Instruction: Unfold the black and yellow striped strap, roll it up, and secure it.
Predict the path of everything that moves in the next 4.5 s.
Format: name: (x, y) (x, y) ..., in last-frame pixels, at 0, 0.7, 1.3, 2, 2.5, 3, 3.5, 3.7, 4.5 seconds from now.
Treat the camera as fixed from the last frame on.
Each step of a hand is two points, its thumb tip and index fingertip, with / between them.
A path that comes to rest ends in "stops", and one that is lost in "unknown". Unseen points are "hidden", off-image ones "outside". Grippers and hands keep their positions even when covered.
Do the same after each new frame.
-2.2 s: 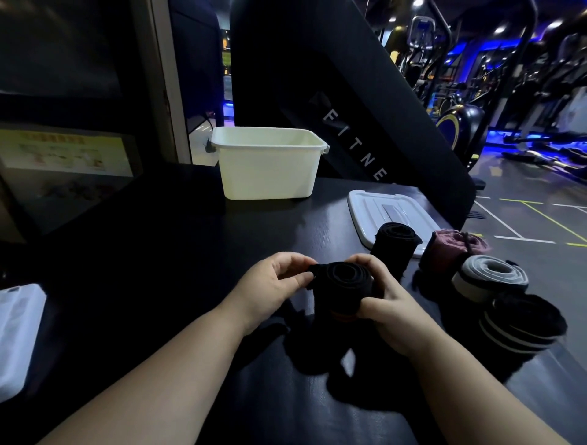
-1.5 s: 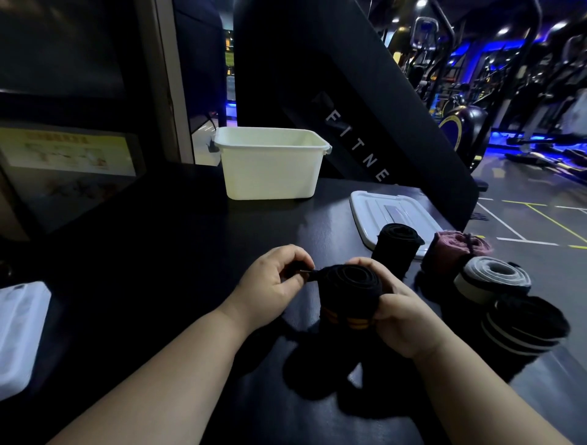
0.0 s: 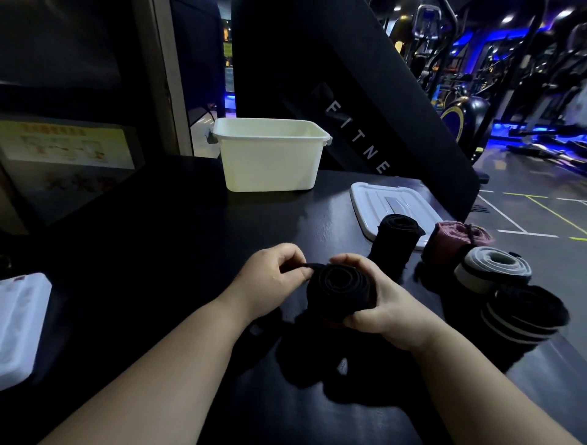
black and yellow striped rolled strap: (340, 294) (354, 273) (358, 270) (340, 270) (336, 278) (334, 285) (341, 276) (341, 272) (339, 265)
left hand: (310, 269)/(304, 273) (335, 277)/(328, 274) (336, 269)/(332, 277) (324, 263)/(321, 271) (325, 269)/(322, 270) (321, 279)/(323, 270) (324, 273)/(319, 272) (328, 280)/(318, 274) (322, 271)/(322, 263)
right hand: (348, 326)/(331, 265) (335, 294)/(346, 255) (335, 290)/(353, 255) (345, 295)/(339, 246) (350, 305)/(329, 258) (341, 303)/(325, 264) (336, 296)/(338, 258) (336, 286)/(342, 256) (346, 274)/(352, 252)

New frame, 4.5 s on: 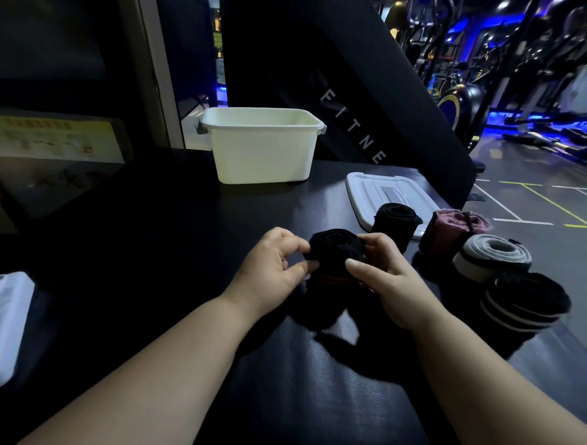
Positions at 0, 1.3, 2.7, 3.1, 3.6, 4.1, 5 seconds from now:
black and yellow striped rolled strap: (335, 256) (329, 255) (364, 255) (390, 250) (395, 249) (398, 251) (408, 251)
left hand: (317, 263)/(317, 254) (315, 255)/(305, 251) (352, 282)/(359, 241) (387, 274)/(383, 238) (391, 270)/(389, 238) (395, 273)/(390, 240) (324, 244)/(314, 240)
right hand: (341, 266)/(348, 242) (331, 264)/(347, 244) (368, 286)/(383, 249) (400, 274)/(415, 251) (406, 272)/(416, 245) (417, 278)/(422, 247) (342, 253)/(351, 262)

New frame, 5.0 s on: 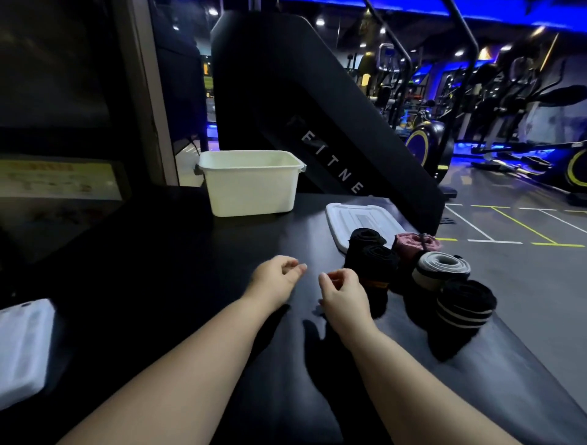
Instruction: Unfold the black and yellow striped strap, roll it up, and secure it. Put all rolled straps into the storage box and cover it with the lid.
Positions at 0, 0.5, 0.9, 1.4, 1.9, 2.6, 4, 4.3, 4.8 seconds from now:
white plastic storage box: (250, 183) (250, 183) (250, 183) (250, 183) (240, 197) (228, 229) (226, 211) (230, 226) (236, 234)
left hand: (304, 266)/(297, 262) (243, 227)/(239, 230) (226, 206)/(206, 205) (220, 195)/(200, 192) (202, 211)/(186, 215) (180, 252)/(164, 256) (147, 260)/(141, 260) (171, 285)/(152, 277) (178, 291)/(154, 278)
right hand: (319, 272)/(326, 279) (269, 225)/(274, 232) (275, 204)/(284, 209) (272, 190)/(284, 196) (264, 206)/(280, 214) (264, 247)/(283, 252) (291, 260)/(297, 240) (286, 272)/(302, 246) (290, 275)/(308, 253)

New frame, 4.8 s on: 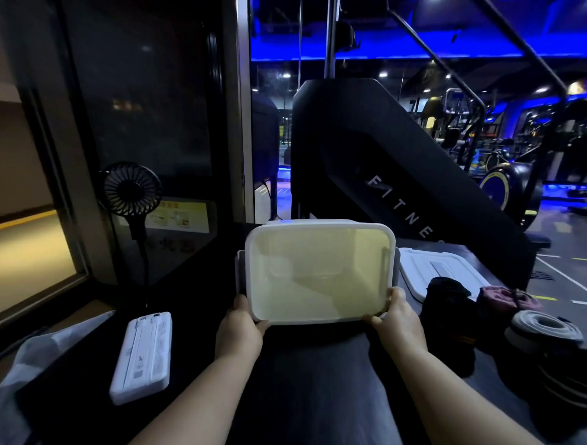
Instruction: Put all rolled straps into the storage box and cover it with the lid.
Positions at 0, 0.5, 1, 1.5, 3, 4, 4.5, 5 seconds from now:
black and yellow striped rolled strap: (453, 323) (453, 323) (453, 323) (458, 324) (336, 295) (342, 280) stops
left hand: (266, 319)/(247, 305) (281, 318)/(254, 312) (399, 322)/(384, 318) (437, 306)/(433, 306) (337, 300)/(324, 283) (333, 282)/(332, 274) stops
right hand: (366, 317)/(384, 297) (366, 316)/(389, 303) (450, 329)/(457, 326) (474, 323)/(493, 317) (345, 304)/(346, 289) (349, 278)/(349, 271) (351, 278)/(354, 267) (354, 279)/(352, 266)

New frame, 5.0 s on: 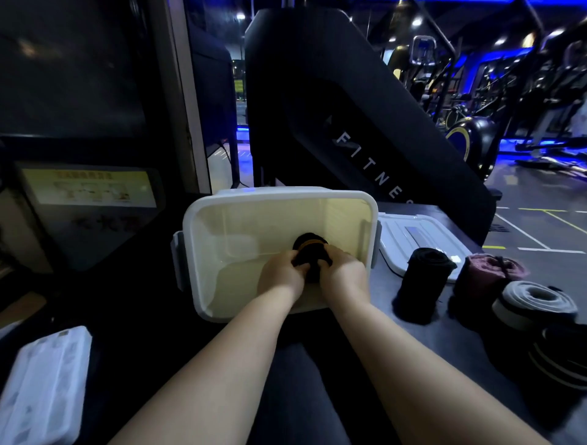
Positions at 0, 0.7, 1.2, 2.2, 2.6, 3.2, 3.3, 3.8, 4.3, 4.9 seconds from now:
plain black rolled strap: (425, 279) (425, 279) (429, 278) (370, 307) (314, 290) (279, 277) (281, 274) (282, 259) (283, 255) (277, 253)
left hand: (304, 263)/(301, 253) (388, 295)/(380, 287) (412, 273)/(404, 268) (359, 275)/(356, 306) (291, 267)/(294, 297) (269, 267)/(265, 264) (274, 265)/(266, 261) (275, 257)/(272, 241) (280, 255)/(276, 239) (287, 262)/(273, 250)
right hand: (326, 258)/(323, 241) (426, 295)/(428, 285) (432, 281)/(451, 269) (383, 281)/(375, 291) (318, 282)/(316, 275) (289, 284)/(287, 256) (290, 280)/(289, 253) (291, 265)/(304, 239) (294, 263)/(303, 245) (313, 264)/(313, 242)

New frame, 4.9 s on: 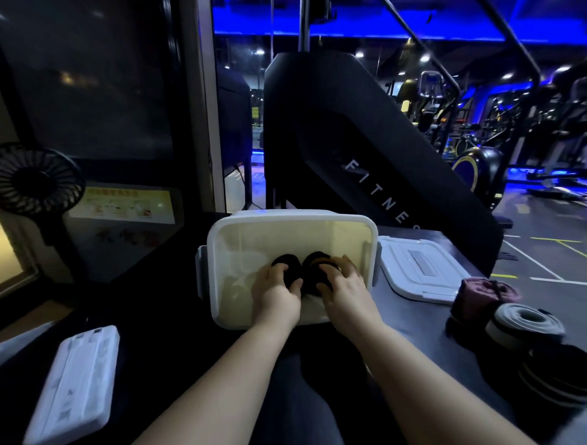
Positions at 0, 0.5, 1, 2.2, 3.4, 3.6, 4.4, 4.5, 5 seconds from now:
black rolled strap with white stripes: (554, 378) (554, 378) (554, 378) (474, 369) (304, 323) (290, 313) (253, 284) (257, 282) (259, 269)
left hand: (296, 277)/(283, 266) (411, 341)/(403, 348) (522, 388)/(514, 397) (457, 332)/(449, 342) (280, 292)/(283, 300) (274, 293)/(275, 296) (253, 287)/(237, 270) (253, 283)/(240, 266) (259, 275)/(266, 255)
right hand: (320, 280)/(320, 260) (426, 356)/(418, 334) (554, 419)/(540, 404) (505, 352)/(498, 374) (302, 325)/(314, 314) (292, 320)/(300, 305) (268, 302)/(271, 289) (266, 295)/(273, 278) (286, 277)/(292, 254)

